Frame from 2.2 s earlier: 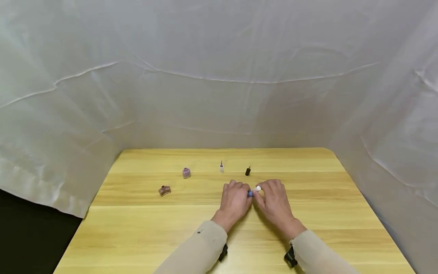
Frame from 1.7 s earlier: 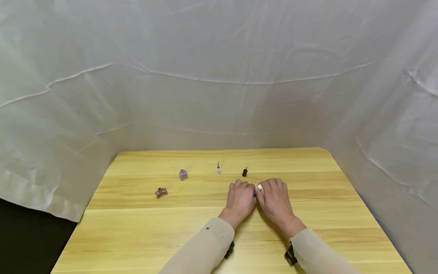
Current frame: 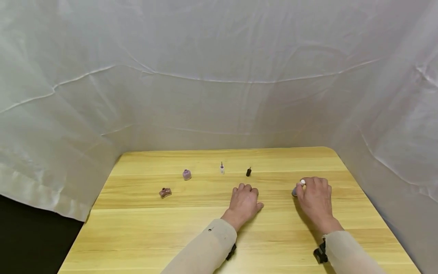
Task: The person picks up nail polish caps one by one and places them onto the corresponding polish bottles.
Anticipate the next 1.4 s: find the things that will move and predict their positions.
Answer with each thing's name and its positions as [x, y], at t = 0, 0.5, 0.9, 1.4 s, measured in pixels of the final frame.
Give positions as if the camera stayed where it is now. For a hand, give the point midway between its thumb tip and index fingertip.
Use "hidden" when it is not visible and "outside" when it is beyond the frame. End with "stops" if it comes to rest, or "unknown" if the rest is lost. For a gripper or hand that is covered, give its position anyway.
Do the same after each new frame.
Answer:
right hand: [301, 185] [304, 185] [303, 183] [293, 176]

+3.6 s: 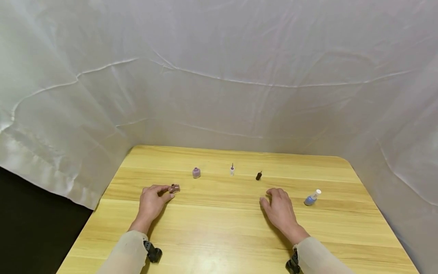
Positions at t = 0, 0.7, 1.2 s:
right hand: [266, 195] [267, 193] [266, 182]

